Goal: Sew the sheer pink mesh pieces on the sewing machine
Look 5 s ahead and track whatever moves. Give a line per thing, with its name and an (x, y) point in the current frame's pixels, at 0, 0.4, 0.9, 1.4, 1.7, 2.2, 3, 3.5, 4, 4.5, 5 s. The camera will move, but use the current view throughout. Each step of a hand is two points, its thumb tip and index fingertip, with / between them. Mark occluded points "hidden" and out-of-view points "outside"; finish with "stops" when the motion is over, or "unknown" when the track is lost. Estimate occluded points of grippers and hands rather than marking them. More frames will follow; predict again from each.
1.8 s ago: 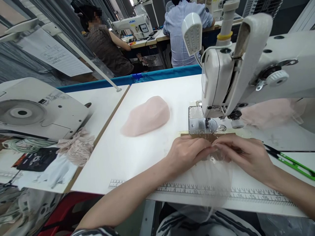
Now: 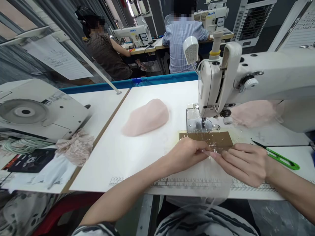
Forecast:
sheer pink mesh piece: (212, 173) (209, 168) (208, 157) (208, 151) (207, 149) (209, 146) (208, 145) (207, 143) (209, 146) (208, 131) (207, 133)
left hand: (211, 154)/(212, 156) (203, 148)/(203, 138) (199, 143)/(202, 142) (204, 143)/(207, 138) (204, 142)/(207, 135) (206, 142)/(206, 131) (206, 141)/(205, 130) (205, 143)/(203, 137) (199, 146)/(200, 154) (200, 135)/(204, 134) (205, 132)/(196, 141)
right hand: (217, 156)/(214, 158) (208, 142)/(208, 146) (205, 135)/(204, 138) (220, 129)/(222, 128) (214, 136)/(208, 131) (216, 133)/(209, 127) (216, 132)/(210, 125) (219, 132)/(212, 127) (217, 147)/(213, 145) (222, 127)/(211, 126) (214, 132)/(210, 133)

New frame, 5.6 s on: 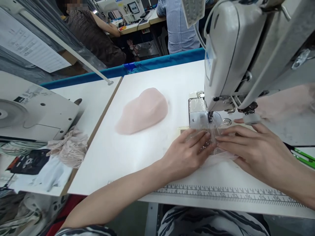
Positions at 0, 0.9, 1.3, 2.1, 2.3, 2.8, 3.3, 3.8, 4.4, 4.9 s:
sheer pink mesh piece: (215, 142) (212, 133) (211, 132) (214, 138) (213, 136) (213, 129) (211, 126) (211, 127) (210, 124) (209, 123)
left hand: (207, 150)/(215, 143) (205, 136)/(211, 128) (206, 133)/(213, 127) (207, 152)/(216, 140) (206, 153)/(215, 139) (203, 142)/(214, 131) (205, 135)/(212, 125) (205, 140)/(213, 132) (205, 136)/(212, 129) (204, 133)/(211, 125)
right hand: (235, 142)/(219, 148) (228, 129)/(218, 132) (222, 131)/(216, 135) (226, 137)/(220, 144) (227, 137)/(219, 142) (224, 130)/(217, 134) (221, 126)/(216, 125) (223, 132)/(215, 134) (224, 128)/(214, 130) (221, 128)/(211, 127)

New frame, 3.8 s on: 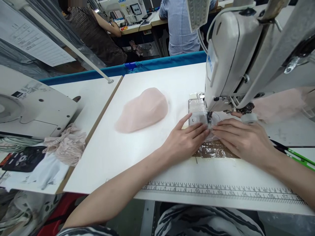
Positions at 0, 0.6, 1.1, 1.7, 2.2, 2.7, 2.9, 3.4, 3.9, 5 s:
sheer pink mesh piece: (210, 127) (209, 124) (208, 123) (208, 126) (207, 136) (211, 136) (211, 136) (212, 136) (212, 135) (216, 137)
left hand: (204, 140)/(212, 132) (204, 135)/(210, 129) (203, 132)/(210, 125) (210, 144)/(200, 136) (206, 135)/(207, 131) (208, 141)/(210, 129) (209, 142)/(210, 129) (211, 144)/(211, 130) (212, 143)/(211, 128) (207, 132)/(212, 128)
right hand: (221, 132)/(214, 134) (222, 128)/(213, 130) (220, 128)/(210, 128) (226, 130)/(214, 133) (222, 140)/(210, 138) (221, 132)/(216, 121) (217, 132)/(215, 121) (219, 131)/(215, 121) (218, 131)/(216, 120) (225, 132)/(218, 131)

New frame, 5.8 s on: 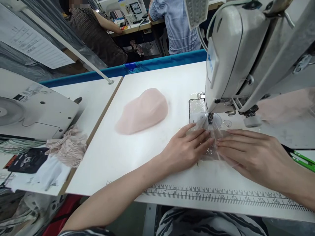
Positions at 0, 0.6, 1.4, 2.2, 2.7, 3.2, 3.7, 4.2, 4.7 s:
sheer pink mesh piece: (213, 139) (212, 138) (211, 131) (209, 123) (208, 125) (209, 123) (208, 119) (206, 117) (206, 116)
left hand: (204, 149)/(213, 140) (206, 145)/(214, 137) (203, 138)/(212, 131) (203, 134)/(211, 128) (207, 147)/(210, 137) (208, 144)/(209, 133) (211, 142)/(209, 127) (209, 136)/(208, 122) (208, 134)/(205, 117)
right hand: (226, 148)/(218, 152) (227, 145)/(218, 148) (225, 139)/(215, 139) (223, 132)/(218, 132) (222, 142)/(214, 140) (227, 138)/(216, 137) (226, 132)/(215, 129) (226, 131)/(214, 126) (231, 128)/(221, 119)

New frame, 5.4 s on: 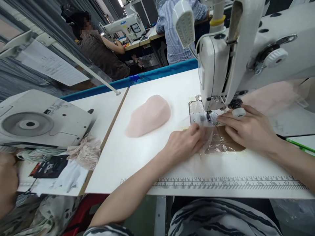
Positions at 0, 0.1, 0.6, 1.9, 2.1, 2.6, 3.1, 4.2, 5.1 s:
sheer pink mesh piece: (205, 128) (210, 136) (208, 143) (211, 148) (211, 148) (211, 148) (208, 149) (211, 142) (215, 138)
left hand: (204, 139)/(205, 131) (199, 137)/(193, 141) (211, 138)/(204, 124) (209, 138)/(208, 137) (207, 136)/(211, 134) (204, 134)/(209, 132) (209, 138)/(208, 139) (209, 136)/(208, 122) (212, 138)/(212, 128)
right hand: (228, 122)/(217, 120) (227, 122)/(217, 121) (214, 139)/(216, 142) (215, 134)/(213, 135) (213, 133)/(213, 134) (215, 135)/(211, 133) (216, 141)/(215, 142) (211, 131)/(217, 136) (218, 130)/(213, 126)

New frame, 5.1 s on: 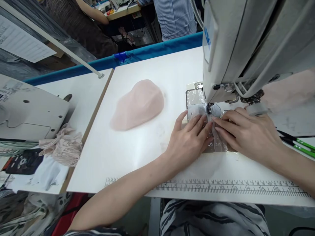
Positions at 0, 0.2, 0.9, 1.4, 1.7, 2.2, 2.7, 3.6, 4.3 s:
sheer pink mesh piece: (215, 136) (214, 137) (215, 137) (214, 137) (214, 137) (205, 129) (211, 125) (208, 128) (205, 129)
left hand: (212, 136)/(213, 124) (212, 137)/(212, 124) (211, 134)/(211, 121) (212, 134)/(212, 120) (212, 133)/(211, 119) (200, 163)/(201, 160) (202, 122)/(210, 126) (214, 145)/(203, 148) (209, 149)/(215, 139)
right hand: (219, 128)/(213, 122) (219, 127)/(214, 120) (220, 125)/(216, 118) (220, 125)/(217, 117) (219, 124)/(216, 117) (231, 140)/(218, 140) (230, 128)/(222, 129) (228, 135)/(225, 143) (230, 138)/(220, 143)

